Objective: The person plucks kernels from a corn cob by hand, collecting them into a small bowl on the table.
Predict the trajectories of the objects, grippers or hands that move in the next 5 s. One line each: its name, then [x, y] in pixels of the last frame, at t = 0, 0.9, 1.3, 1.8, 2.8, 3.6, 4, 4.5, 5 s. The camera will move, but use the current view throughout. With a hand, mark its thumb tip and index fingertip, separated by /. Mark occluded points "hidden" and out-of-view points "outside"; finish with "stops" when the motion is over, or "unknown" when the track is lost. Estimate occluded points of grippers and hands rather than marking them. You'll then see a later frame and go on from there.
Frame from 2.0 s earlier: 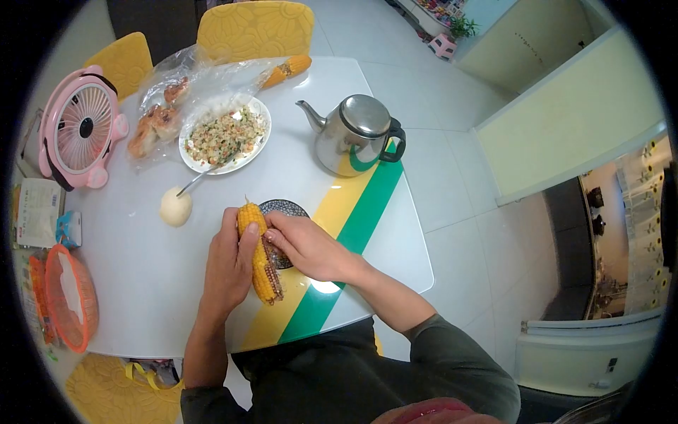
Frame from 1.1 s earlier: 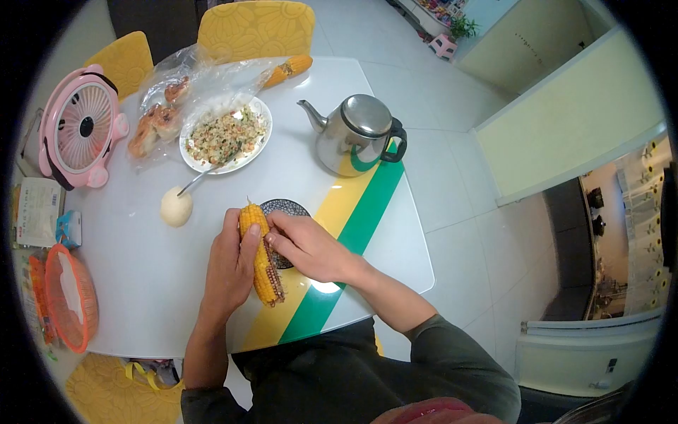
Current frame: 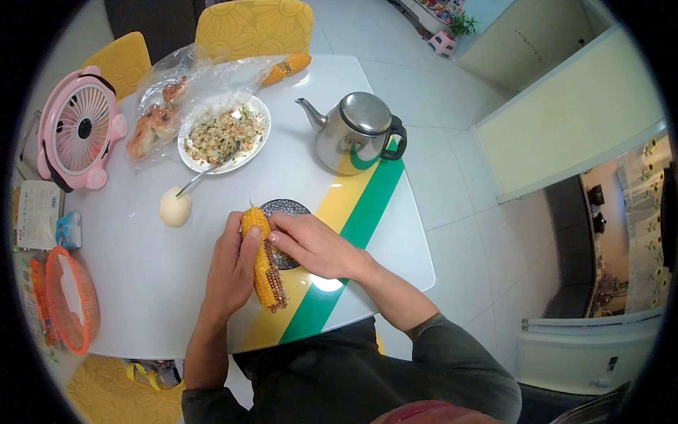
partly shelled corn cob: [265, 260] [256, 258] [252, 257] [250, 257] [237, 254] [210, 233] [206, 221] [200, 217] [198, 217]
left hand: [253, 226]/[254, 228] [242, 223]/[247, 230] [236, 222]/[244, 229] [233, 222]/[242, 230] [215, 217]/[229, 217] [168, 209]/[190, 199] [164, 212]/[187, 207] [155, 215]/[180, 209] [154, 217]/[179, 209]
right hand: [269, 237]/[278, 235] [273, 230]/[265, 220] [275, 237]/[266, 225] [273, 235]/[268, 224] [271, 237]/[268, 225] [291, 202]/[289, 196] [309, 190]/[302, 170] [294, 204]/[287, 194] [290, 226]/[282, 224]

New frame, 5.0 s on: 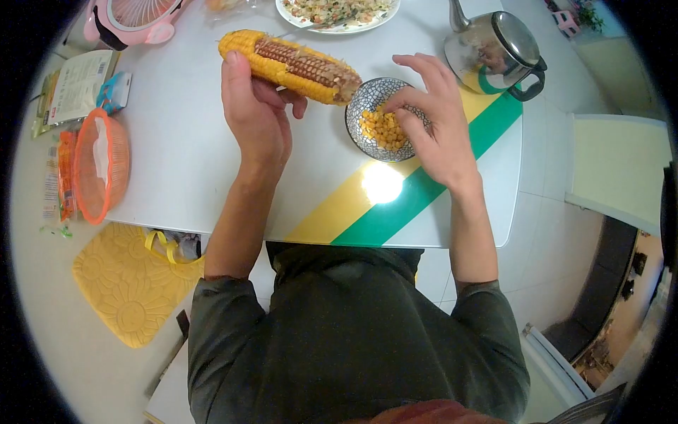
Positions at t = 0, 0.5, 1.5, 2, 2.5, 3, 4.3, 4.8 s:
partly shelled corn cob: [290, 67] [287, 67] [276, 65] [296, 65] [335, 73] [361, 71] [377, 89] [378, 77]
small patterned bowl: [387, 120] [387, 119] [394, 92] [376, 107] [374, 108] stops
left hand: [227, 55]/[265, 53] [224, 56]/[261, 52] [212, 61]/[252, 59] [235, 57]/[264, 56] [294, 63]/[301, 55] [330, 75]/[319, 43] [344, 76]/[367, 78] [352, 80]/[365, 63]
right hand: [407, 113]/[396, 108] [406, 101]/[395, 85] [425, 81]/[424, 95] [406, 88]/[404, 96] [414, 80]/[413, 84] [402, 92]/[413, 54] [412, 86]/[441, 41] [372, 116]/[372, 106]

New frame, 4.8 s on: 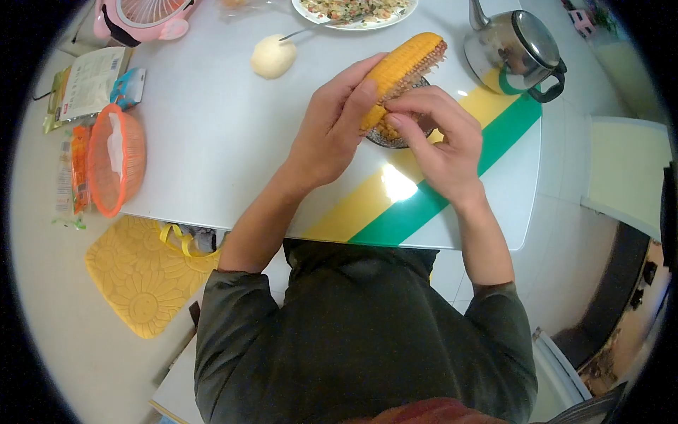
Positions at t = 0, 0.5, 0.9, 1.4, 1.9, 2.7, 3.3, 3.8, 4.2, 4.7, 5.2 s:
left hand: [372, 79]/[385, 61] [371, 85]/[384, 56] [374, 86]/[384, 57] [379, 92]/[383, 54] [377, 92]/[380, 56] [373, 87]/[379, 53] [375, 83]/[380, 55] [369, 80]/[379, 50] [365, 88]/[378, 58] [373, 99]/[380, 55] [374, 101]/[385, 56]
right hand: [391, 117]/[392, 106] [393, 114]/[396, 105] [394, 114]/[398, 102] [390, 117]/[401, 107] [394, 110]/[399, 103] [398, 112]/[401, 105] [392, 118]/[400, 106] [406, 111]/[411, 108] [408, 114]/[405, 104] [396, 113]/[400, 105] [400, 111]/[404, 104]

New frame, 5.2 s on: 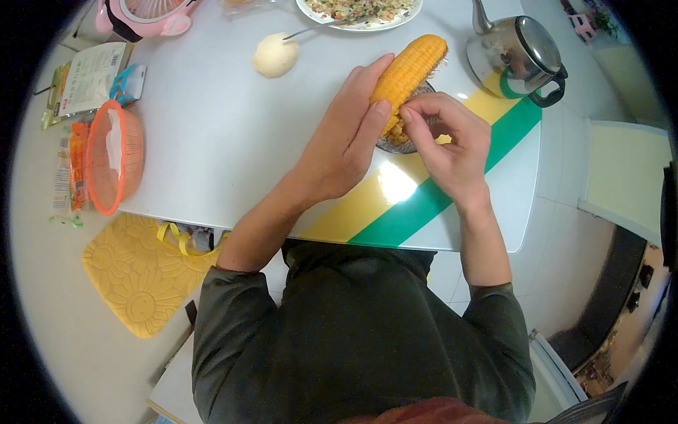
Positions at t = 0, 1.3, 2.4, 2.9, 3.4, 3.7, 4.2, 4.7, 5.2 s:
partly shelled corn cob: [404, 82] [408, 74] [414, 75] [409, 76] [407, 77] [411, 79] [412, 79] [397, 62] [389, 67]
left hand: [378, 102]/[390, 58] [383, 106]/[388, 52] [388, 119]/[386, 47] [384, 111]/[385, 49] [373, 111]/[378, 54] [386, 114]/[392, 53] [387, 114]/[393, 53] [374, 101]/[376, 43] [360, 93]/[368, 48]
right hand: [404, 113]/[407, 107] [396, 121]/[407, 116] [401, 118]/[399, 122] [400, 119]/[408, 116] [394, 125]/[403, 117] [399, 125]/[409, 123] [400, 126]/[407, 128] [419, 113]/[428, 107] [409, 126]/[412, 120]

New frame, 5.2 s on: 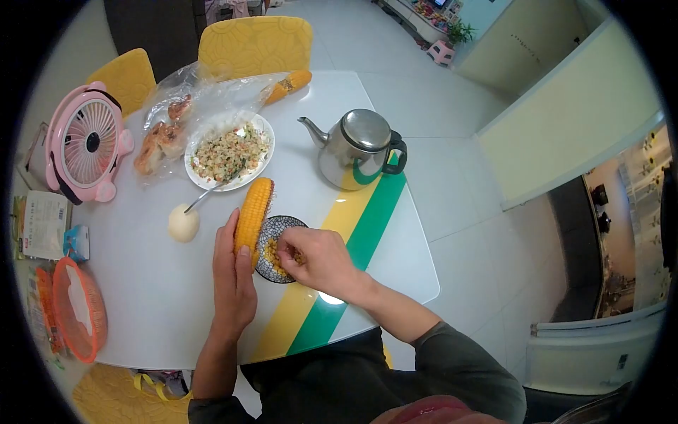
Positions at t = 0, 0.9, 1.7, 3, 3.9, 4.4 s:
partly shelled corn cob: [253, 220] [260, 224] stops
left hand: [241, 247]/[237, 211] [247, 247]/[246, 214] stops
right hand: [285, 254]/[285, 249] [271, 260]/[272, 252] [272, 257]/[274, 251] [274, 254]/[273, 246] [274, 258]/[278, 247] [275, 261]/[277, 253]

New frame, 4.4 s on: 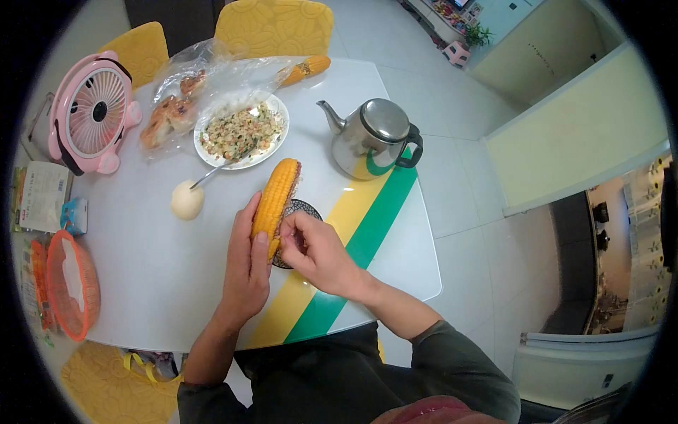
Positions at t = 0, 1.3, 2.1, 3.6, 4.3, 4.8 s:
partly shelled corn cob: [273, 209] [271, 210] [280, 211] [276, 209] [281, 205] [287, 205]
left hand: [259, 234]/[258, 197] [253, 220]/[261, 194] [261, 223]/[267, 198] [263, 234]/[261, 202] [273, 242]/[261, 193] [278, 247]/[260, 197]
right hand: [283, 245]/[286, 237] [296, 236]/[290, 235] [285, 239]/[287, 232] stops

